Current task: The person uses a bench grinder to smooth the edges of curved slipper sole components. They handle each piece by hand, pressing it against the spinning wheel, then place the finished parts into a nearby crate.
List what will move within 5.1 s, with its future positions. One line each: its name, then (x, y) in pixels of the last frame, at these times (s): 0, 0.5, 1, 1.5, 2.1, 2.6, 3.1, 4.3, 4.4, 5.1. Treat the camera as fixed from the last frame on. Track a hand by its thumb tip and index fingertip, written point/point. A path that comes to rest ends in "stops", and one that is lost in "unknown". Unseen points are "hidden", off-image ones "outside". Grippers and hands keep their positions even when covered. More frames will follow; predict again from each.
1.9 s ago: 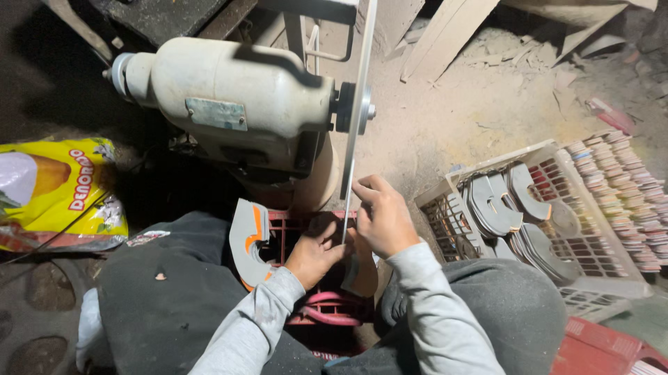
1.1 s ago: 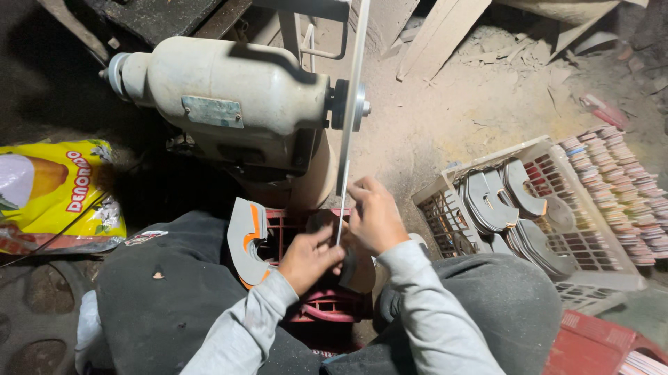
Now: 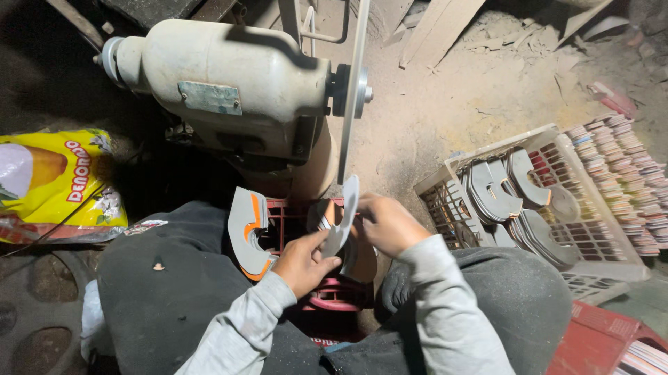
gray curved sole piece: (343, 216) (349, 174) (355, 230) (362, 231) (349, 179) (345, 214) (343, 206) (344, 213) (347, 210) (341, 220)
left hand: (338, 261)/(331, 228) (349, 216)/(347, 216) (359, 285)/(342, 268) (356, 276)/(340, 213) (359, 211)/(358, 196) (361, 262)/(348, 230) (354, 230)/(359, 213) (347, 257)/(330, 217) (348, 252)/(329, 214) (344, 267)/(333, 229)
right hand: (361, 223)/(345, 212) (357, 179)/(349, 148) (369, 245)/(354, 223) (388, 230)/(389, 210) (371, 171)/(355, 144) (374, 214)/(354, 207) (364, 183)/(350, 169) (371, 214)/(354, 214) (377, 208)/(362, 212) (368, 215)/(353, 211)

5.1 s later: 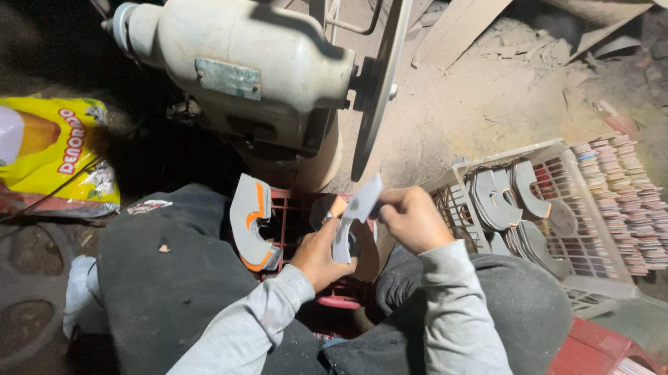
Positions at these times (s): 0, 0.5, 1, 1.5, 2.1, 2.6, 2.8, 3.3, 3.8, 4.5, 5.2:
gray curved sole piece: (355, 211) (350, 212) (356, 197) (368, 223) (386, 180) (370, 182) (362, 189) (355, 198) (363, 187) (358, 195) (376, 200)
left hand: (354, 259)/(345, 220) (357, 255)/(359, 222) (365, 224)/(364, 209) (334, 245)/(343, 207) (388, 246)/(375, 205) (369, 225)/(369, 206) (366, 212)/(372, 202) (358, 228)/(366, 214) (361, 233)/(365, 211) (363, 224)/(364, 217) (369, 248)/(369, 222)
right hand: (385, 208)/(368, 203) (370, 195)/(362, 180) (382, 175)/(368, 157) (393, 204)/(378, 202) (388, 181)/(405, 185) (387, 175)/(375, 164) (383, 174)/(373, 151) (378, 188)/(367, 159) (387, 182)/(374, 161) (379, 179)/(370, 160) (397, 191)/(384, 176)

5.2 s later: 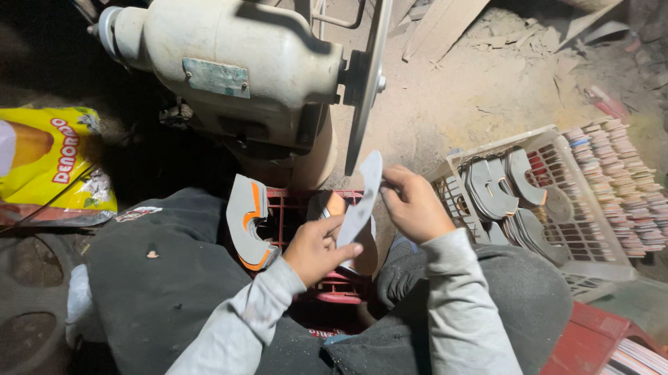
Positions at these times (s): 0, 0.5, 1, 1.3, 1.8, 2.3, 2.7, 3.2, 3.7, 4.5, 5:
gray curved sole piece: (364, 200) (352, 203) (346, 243) (352, 217) hidden hidden hidden hidden hidden hidden hidden
stack of gray curved sole pieces: (358, 245) (358, 245) (358, 245) (336, 233) (325, 222) (324, 234) (330, 239) (328, 291) (334, 300) (357, 303) (357, 305)
left hand: (359, 249)/(358, 223) (356, 246)/(359, 234) (334, 271)/(339, 250) (299, 205)/(292, 190) (306, 216)/(290, 195) (314, 220)/(297, 197) (325, 216)/(293, 202) (312, 261)/(311, 229) (317, 259)/(316, 252) (323, 255)/(322, 235) (327, 256)/(327, 236)
right hand: (384, 190)/(370, 176) (370, 201)/(358, 167) (387, 235)/(375, 205) (369, 233)/(373, 222) (326, 245)/(360, 202) (343, 249)/(359, 220) (338, 255)/(359, 230) (320, 307)/(314, 288) (320, 328)/(342, 287) (352, 360)/(339, 318) (345, 362)/(345, 317)

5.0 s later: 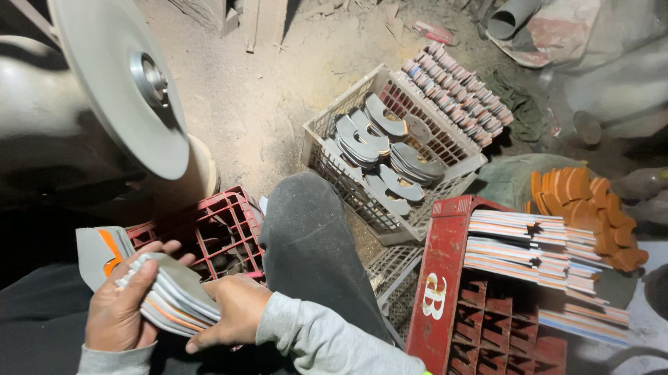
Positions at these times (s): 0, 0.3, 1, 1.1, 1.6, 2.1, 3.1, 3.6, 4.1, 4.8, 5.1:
stack of gray curved sole pieces: (173, 294) (174, 289) (227, 253) (234, 247) (294, 178) (345, 121) (326, 129) (326, 129) (324, 127) (297, 149) (297, 149)
stack of gray and orange curved sole pieces: (102, 255) (102, 255) (102, 255) (102, 255) (102, 255) (102, 255) (102, 255) (102, 255) (102, 255) (179, 233) (172, 237)
gray curved sole piece: (92, 255) (92, 255) (92, 255) (92, 255) (92, 255) (92, 255) (92, 255) (92, 255) (92, 255) (172, 233) (173, 230)
left hand: (145, 261)/(156, 244) (153, 267)/(159, 237) (207, 216)/(215, 196) (214, 209)/(222, 192) (283, 140)/(286, 119) (223, 202)/(209, 173) (217, 231)/(213, 209) (222, 231)/(219, 211) (225, 238)/(224, 219) (135, 205)/(106, 196) (158, 237)/(129, 215)
right hand: (192, 353)/(197, 312) (188, 357)/(187, 311) (227, 307)/(229, 276) (232, 304)/(234, 268) (303, 222)/(305, 200) (348, 143)/(361, 132) (320, 124)/(331, 138) (322, 123)/(332, 140) (326, 126)/(334, 138) (197, 247)/(201, 213) (116, 295)/(133, 235)

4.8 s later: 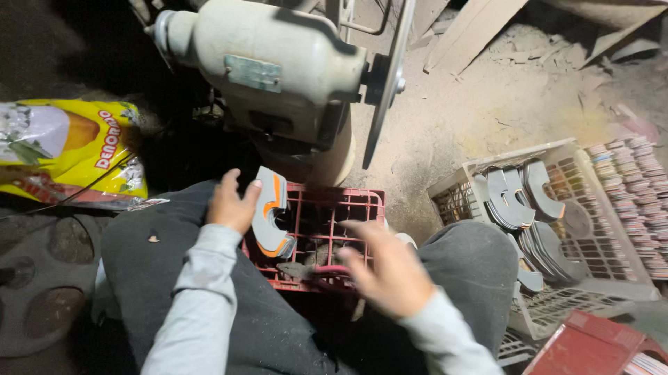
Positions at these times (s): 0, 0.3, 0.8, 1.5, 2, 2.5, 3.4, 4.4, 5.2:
stack of gray and orange curved sole pieces: (267, 213) (260, 213) (199, 200) (203, 230) stops
gray curved sole piece: (261, 210) (263, 206) (198, 194) (296, 248) (317, 182) (302, 170) (309, 165) (305, 167) (311, 167)
left hand: (259, 183)/(235, 167) (264, 216)/(245, 188) (192, 210)/(185, 196) (269, 334)/(280, 276) (321, 239)/(324, 215) (311, 208)/(307, 201) (311, 208)/(306, 201) (307, 200)/(302, 201) (314, 213)/(311, 206)
right hand: (344, 252)/(349, 221) (245, 264)/(268, 215) (200, 259)/(202, 243) (275, 303)/(278, 286) (332, 189)/(327, 162) (322, 166)/(310, 135) (317, 153)/(310, 129) (308, 163)/(304, 137) (318, 173)/(309, 151)

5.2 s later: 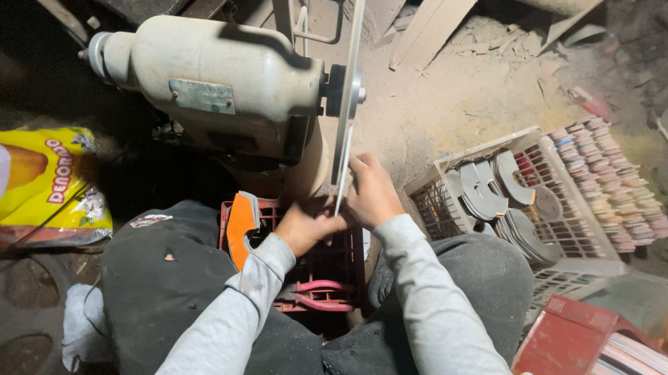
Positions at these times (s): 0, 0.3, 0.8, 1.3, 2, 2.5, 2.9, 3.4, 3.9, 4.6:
gray curved sole piece: (343, 174) (337, 172) (337, 210) (338, 171) (345, 225) (347, 210) (337, 189) (337, 210) (336, 198) (336, 206)
left hand: (348, 222)/(344, 215) (341, 214)/(338, 212) (328, 253)/(320, 221) (342, 214)/(340, 206) (377, 300)/(354, 268) (355, 246)/(341, 215) (344, 212)/(349, 207) (344, 255)/(341, 238) (346, 219)/(352, 210) (346, 230)/(350, 218)
right hand: (353, 182)/(346, 160) (342, 180)/(339, 157) (358, 221)/(346, 216) (346, 175)/(341, 152) (364, 252)/(356, 211) (376, 175)/(365, 176) (358, 170)/(343, 146) (358, 198)/(344, 190) (352, 178)/(342, 166) (356, 184)/(345, 169)

